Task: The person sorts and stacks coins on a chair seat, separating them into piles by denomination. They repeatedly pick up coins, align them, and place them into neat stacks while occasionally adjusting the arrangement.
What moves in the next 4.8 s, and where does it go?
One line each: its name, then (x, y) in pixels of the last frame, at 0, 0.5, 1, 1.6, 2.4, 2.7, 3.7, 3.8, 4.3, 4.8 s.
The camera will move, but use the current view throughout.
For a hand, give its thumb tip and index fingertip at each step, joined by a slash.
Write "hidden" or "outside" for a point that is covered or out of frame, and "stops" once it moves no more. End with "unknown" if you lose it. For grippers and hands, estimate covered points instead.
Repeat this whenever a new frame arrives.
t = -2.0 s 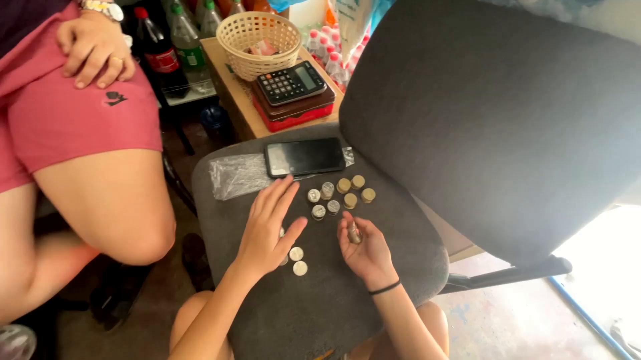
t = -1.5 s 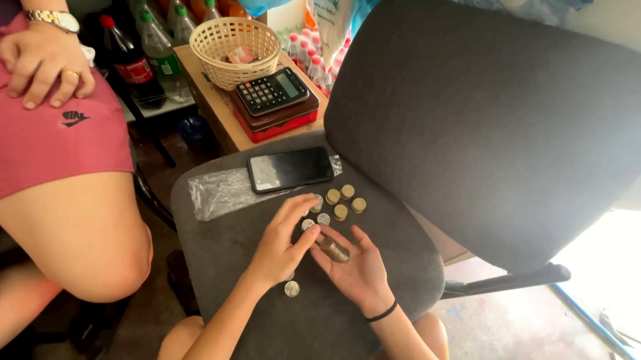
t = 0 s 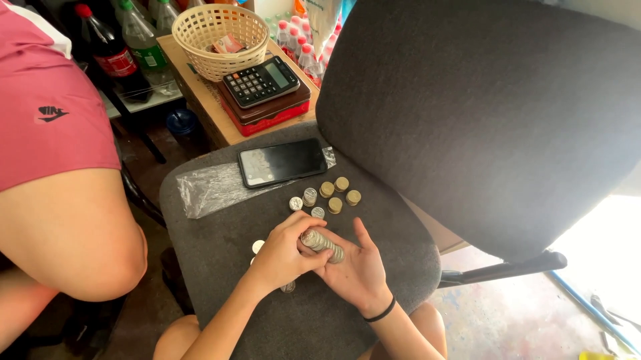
tall stack of silver coins: (322, 245) (322, 245) (325, 252) hidden hidden hidden (268, 211) stops
silver coin: (258, 246) (258, 246) (258, 246) (258, 246) (258, 246) (258, 246) (258, 244) (257, 245) (252, 239) (256, 231)
left hand: (329, 253)/(327, 227) (333, 256)/(325, 227) (334, 262)/(312, 243) (293, 249)/(288, 233) (199, 205)/(202, 195) (238, 229)/(245, 224) (262, 245)/(263, 240) (261, 244)/(260, 242) (252, 236)/(255, 232) (257, 229)/(259, 224)
right hand: (353, 218)/(301, 222) (352, 219)/(301, 224) (348, 225)/(311, 227) (296, 262)/(290, 246) (282, 218)/(270, 212) (281, 221)/(266, 208) (282, 281)/(295, 263) (284, 280)/(297, 274) (285, 244)/(293, 252) (284, 242)/(285, 235)

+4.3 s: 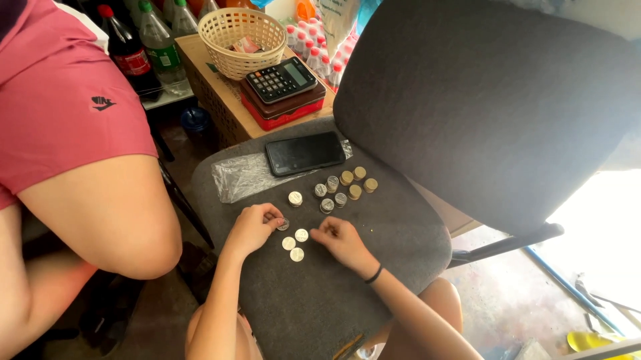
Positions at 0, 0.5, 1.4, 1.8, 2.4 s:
silver coin: (288, 243) (288, 243) (288, 244) (291, 213) hidden
left hand: (280, 223)/(282, 220) (286, 215)/(287, 211) (286, 249)/(286, 241) (294, 221)/(287, 219) (319, 251)/(314, 244)
right hand: (311, 230)/(318, 238) (309, 228)/(309, 223) (290, 259)/(302, 250) (312, 230)/(307, 229) (323, 227)/(308, 228)

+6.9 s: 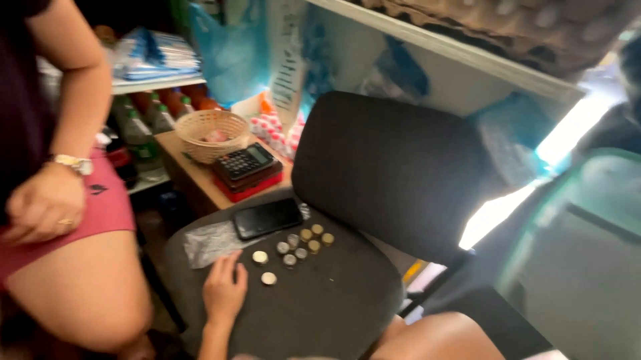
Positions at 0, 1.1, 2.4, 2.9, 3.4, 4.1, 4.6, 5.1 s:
left hand: (238, 267)/(240, 252) (232, 254)/(234, 241) (224, 251)/(226, 243) (228, 248)/(230, 241) (233, 246)/(235, 239) (234, 251)/(240, 245) unknown

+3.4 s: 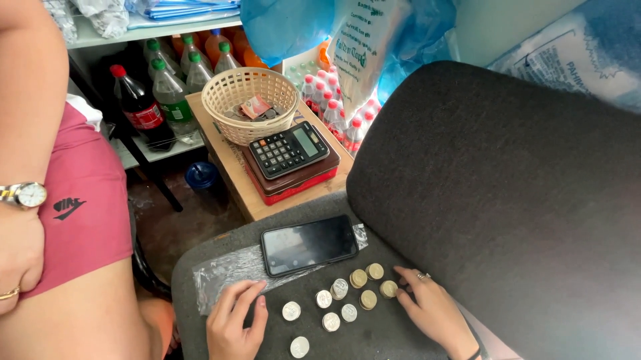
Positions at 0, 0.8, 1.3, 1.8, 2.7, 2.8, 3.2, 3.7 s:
right hand: (399, 289)/(393, 269) (396, 286)/(393, 264) (414, 291)/(415, 272) (415, 298)/(417, 277) (375, 258)/(382, 241) (375, 267)/(383, 247) (397, 285)/(397, 269) (378, 282)/(376, 261)

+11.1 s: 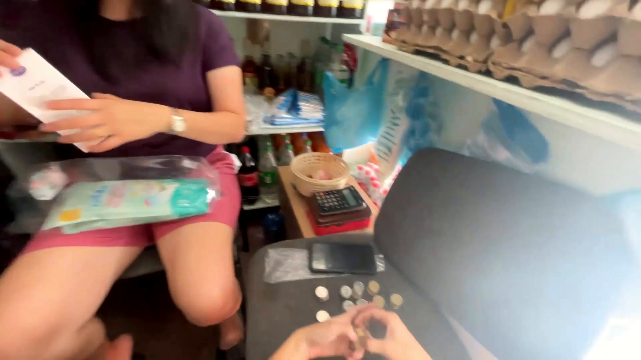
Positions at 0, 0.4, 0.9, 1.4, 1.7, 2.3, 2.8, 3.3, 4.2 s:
stack of gold coins: (361, 335) (358, 283) (352, 295) (353, 298) (354, 300) (352, 301) (360, 302) (367, 295) (344, 294)
left hand: (360, 338)/(378, 295) (357, 277)/(367, 272) (356, 292)/(360, 285) (348, 299)/(361, 289) (352, 300)/(361, 290) (348, 288)/(357, 295) (351, 299)/(359, 294) (335, 289)/(347, 288) (337, 292)/(335, 267)

